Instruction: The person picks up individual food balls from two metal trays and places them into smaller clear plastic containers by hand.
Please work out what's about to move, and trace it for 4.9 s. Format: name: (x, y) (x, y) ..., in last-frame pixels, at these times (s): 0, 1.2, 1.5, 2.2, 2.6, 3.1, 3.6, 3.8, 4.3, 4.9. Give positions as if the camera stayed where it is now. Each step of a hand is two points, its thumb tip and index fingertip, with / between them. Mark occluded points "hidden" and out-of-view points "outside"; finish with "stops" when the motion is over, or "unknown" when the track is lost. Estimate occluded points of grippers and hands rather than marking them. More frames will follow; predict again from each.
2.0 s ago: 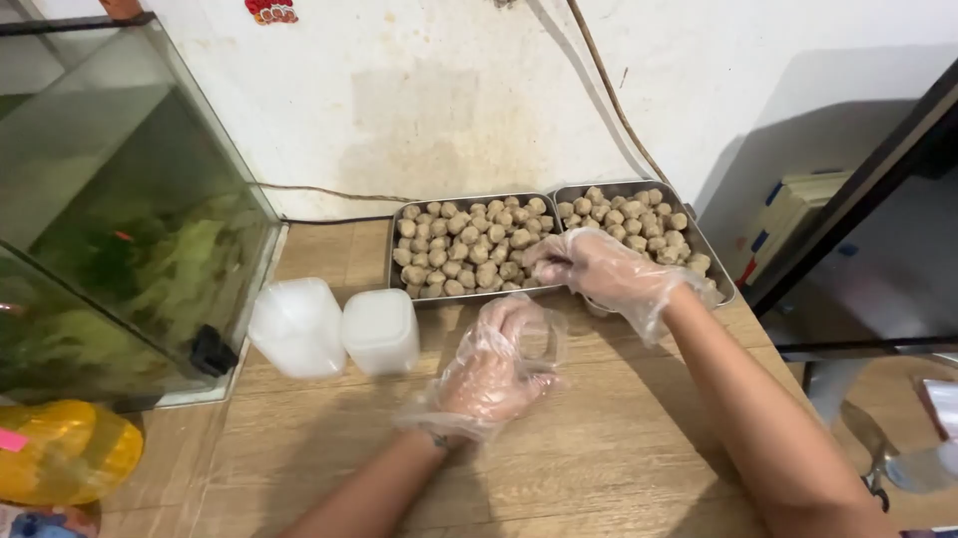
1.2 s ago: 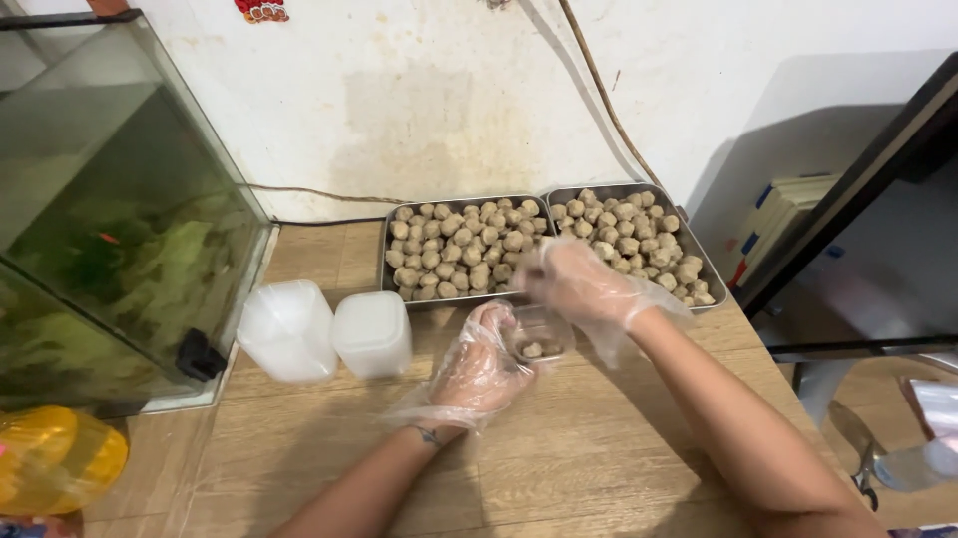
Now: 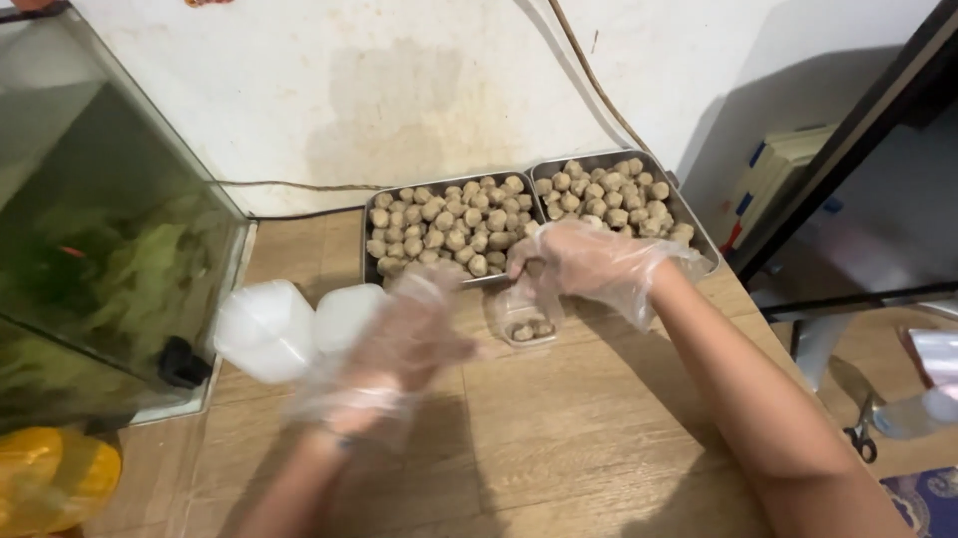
small clear plastic container: (522, 315) (522, 315) (522, 315) (522, 315) (522, 315) (530, 318) (519, 321) (519, 321) (653, 461) hidden
stack of square plastic lids: (349, 318) (367, 316) (441, 267) (376, 312) (372, 321) (365, 323) (358, 326) stops
clear square plastic lid: hidden hidden hidden (536, 244) (536, 304) (528, 312) (518, 315) (518, 315) (655, 454) hidden
left hand: (475, 350)/(462, 288) (381, 350)/(373, 279) (477, 314)/(455, 213) (369, 318)/(380, 271) (374, 371)/(354, 314) (428, 364)/(402, 254) (518, 312)/(505, 303) (507, 317)/(505, 302) (521, 353)/(524, 332) (265, 347)/(252, 294)
right hand: (528, 307)/(512, 294) (519, 258)/(515, 250) (482, 345)/(444, 202) (533, 237)/(504, 225) (535, 300)/(528, 289) (524, 329)/(528, 308) (498, 321)/(498, 297) (490, 317)/(488, 291) (479, 198)/(488, 188) (430, 193)/(442, 196)

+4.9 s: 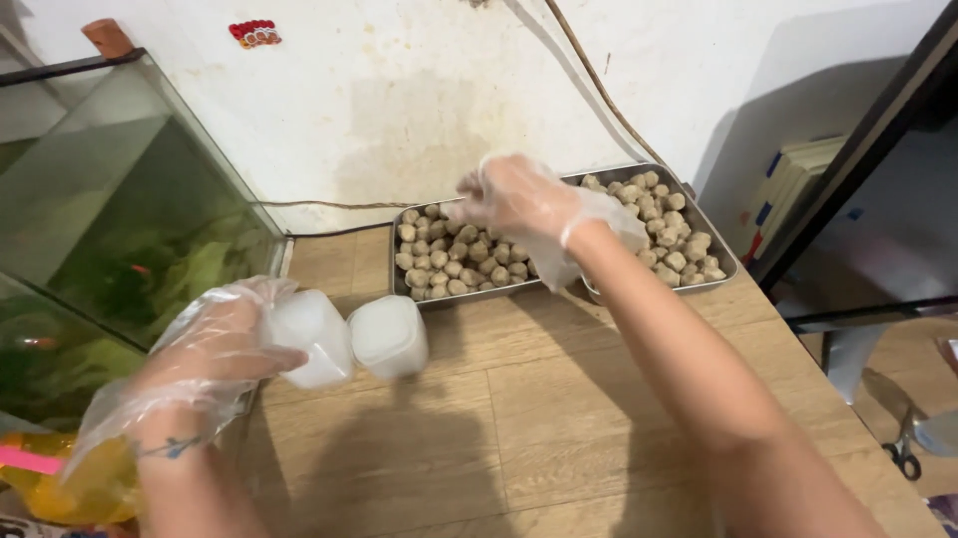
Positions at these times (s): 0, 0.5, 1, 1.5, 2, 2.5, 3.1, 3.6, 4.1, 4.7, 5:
small clear plastic container: hidden hidden hidden hidden (339, 284) (560, 365) (539, 347) (530, 342) (541, 338) stops
brown food ball: hidden hidden hidden hidden hidden hidden (488, 267) (522, 307) (555, 345) stops
brown food ball: hidden hidden hidden hidden hidden hidden hidden hidden hidden (512, 255) (527, 310)
left hand: (303, 355)/(290, 307) (305, 370)/(310, 313) (309, 360)/(298, 289) (304, 361)/(303, 293) (367, 351)/(369, 313) (577, 405)/(562, 329) (561, 371)/(540, 316) (544, 363)/(535, 307) (541, 377)/(532, 317) (556, 382)/(549, 348) (558, 372)/(539, 327)
right hand: (454, 211)/(465, 214) (530, 280)/(527, 263) (546, 296)/(550, 284) (493, 281)/(491, 248) (479, 273)/(482, 242) (499, 271)/(479, 271) (489, 283)/(470, 284) (534, 354)/(533, 355) (492, 292)/(490, 288) (514, 276)/(511, 279) (539, 330)/(546, 329)

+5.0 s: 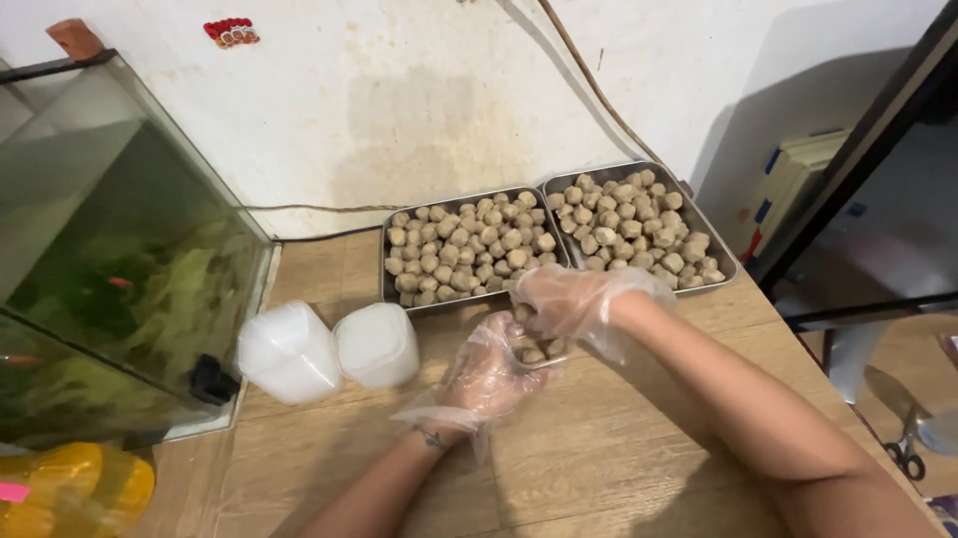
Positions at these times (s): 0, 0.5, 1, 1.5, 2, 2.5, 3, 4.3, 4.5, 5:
clear square plastic lid: hidden hidden hidden hidden (467, 314) (523, 281) (528, 335) hidden hidden hidden
brown food ball: (524, 314) (524, 324) (523, 336) (523, 336) hidden hidden hidden hidden hidden hidden
left hand: (557, 378)/(536, 331) (539, 372)/(522, 317) (435, 375)/(418, 276) (426, 382)/(410, 276) (409, 365)/(457, 250) (496, 318)/(489, 295) (513, 334)/(506, 322) (402, 365)/(398, 318) (385, 380)/(385, 297) (391, 380)/(388, 304)
right hand: (536, 334)/(544, 333) (539, 327)/(552, 333) (562, 251)/(557, 250) (553, 239)/(553, 235) (502, 231)/(410, 291) (542, 347)/(491, 312) (539, 364)/(546, 356) (459, 220)/(469, 219) (460, 252)/(466, 251) (545, 273)/(545, 280)

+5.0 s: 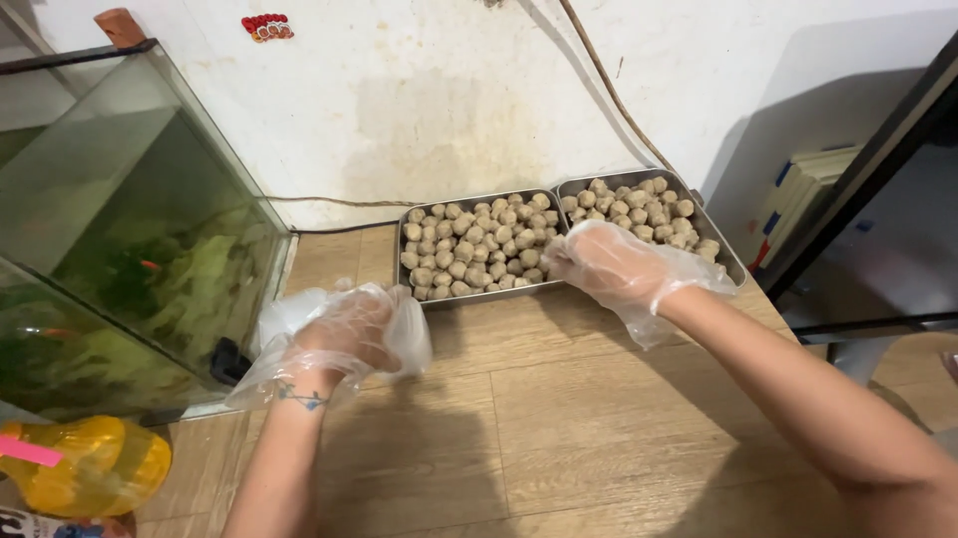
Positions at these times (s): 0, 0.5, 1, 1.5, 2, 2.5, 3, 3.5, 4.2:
small clear plastic container: hidden hidden hidden hidden (293, 320) (297, 319) (287, 318) (504, 363) (515, 368)
left hand: (399, 372)/(399, 297) (408, 378)/(405, 284) (268, 318)/(277, 329) (258, 309)/(272, 312) (239, 307)/(257, 314) (245, 307)/(263, 305) (250, 289)/(253, 301) (482, 345)/(475, 343) (496, 343)/(497, 345)
right hand: (557, 272)/(556, 279) (573, 276)/(567, 274) (545, 262)/(536, 255) (521, 249)/(510, 243) (524, 250)/(520, 246) (526, 250)/(522, 246) (524, 249)/(520, 242) (525, 269)/(493, 266) (520, 344)/(519, 363)

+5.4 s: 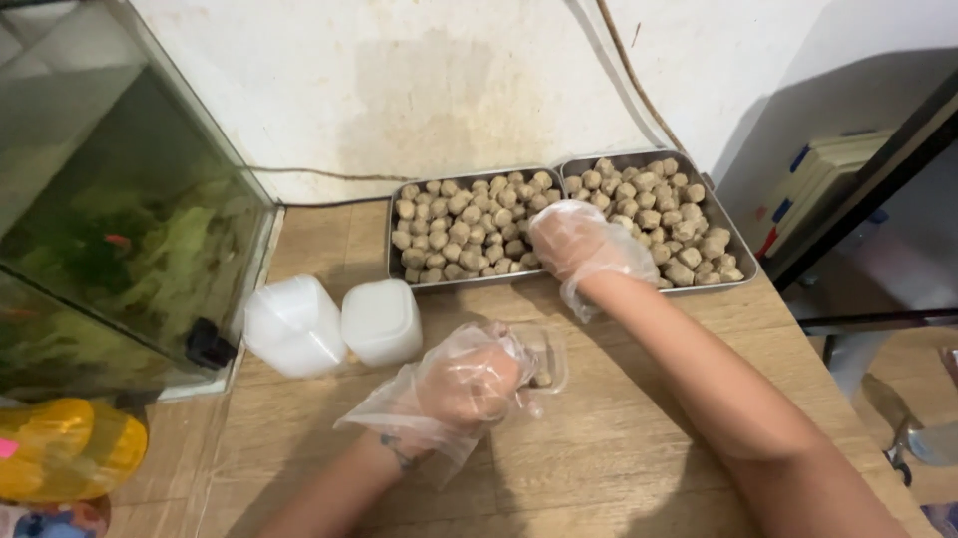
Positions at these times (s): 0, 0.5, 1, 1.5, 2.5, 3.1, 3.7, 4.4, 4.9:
small clear plastic container: (534, 362) (527, 355) (526, 349) (522, 356) (522, 356) (522, 356) (522, 356) (538, 354) (816, 528)
clear square plastic lid: hidden hidden hidden hidden (413, 273) (493, 323) (516, 338) (539, 349) (816, 525)
brown food ball: hidden (531, 277) (520, 334) (516, 341) (516, 341) hidden hidden hidden hidden
left hand: (496, 386)/(499, 354) (531, 395)/(523, 370) (481, 364)/(498, 344) (400, 408)/(407, 286) (434, 348)/(414, 241) (476, 276)/(483, 274) (432, 313)/(461, 297) (509, 346)/(514, 346) (472, 331)/(483, 302)
right hand: (559, 236)/(572, 239) (527, 302)/(523, 304) (530, 332)/(530, 335) (536, 287)/(542, 281) (525, 243)/(515, 252) (537, 349)/(419, 275) (533, 379)/(522, 350) (497, 342)/(491, 306) (475, 199)/(476, 155)

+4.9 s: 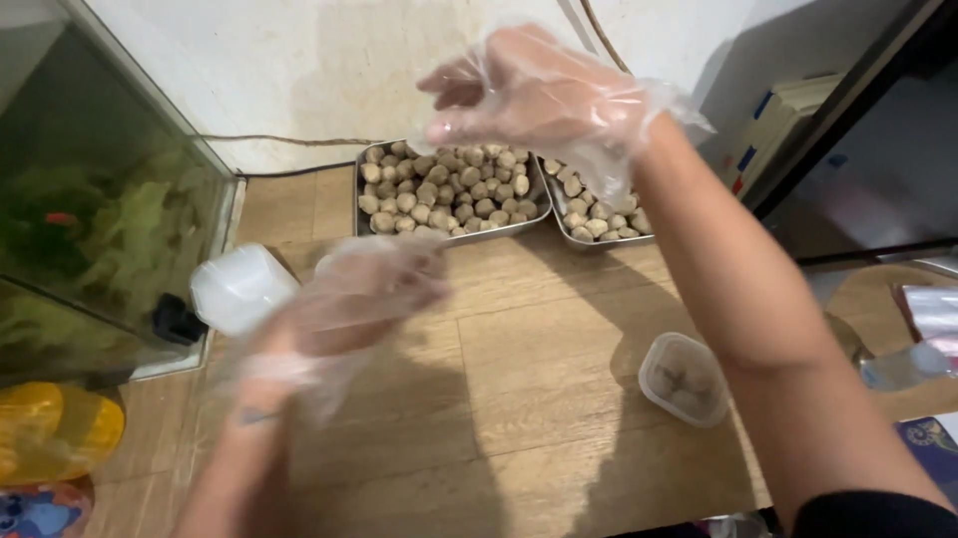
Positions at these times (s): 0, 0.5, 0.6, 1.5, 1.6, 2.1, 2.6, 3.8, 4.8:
small clear plastic container: hidden hidden hidden (246, 288) (248, 288) (293, 238) (497, 306) (492, 299) (487, 297)
left hand: (436, 280)/(449, 253) (234, 275)/(216, 262) (238, 274)/(199, 296) (197, 278)/(208, 278) (195, 276)/(213, 283) (249, 228)/(272, 234) (470, 291)/(465, 293) (498, 346)/(479, 280) (507, 348)/(490, 290)
right hand: (428, 143)/(428, 99) (450, 231)/(458, 228) (475, 242)/(471, 213) (581, 255)/(541, 233) (534, 222)/(528, 226) (471, 234)/(506, 241) (476, 247)/(500, 237) (472, 248)/(477, 239) (505, 313)/(507, 313)

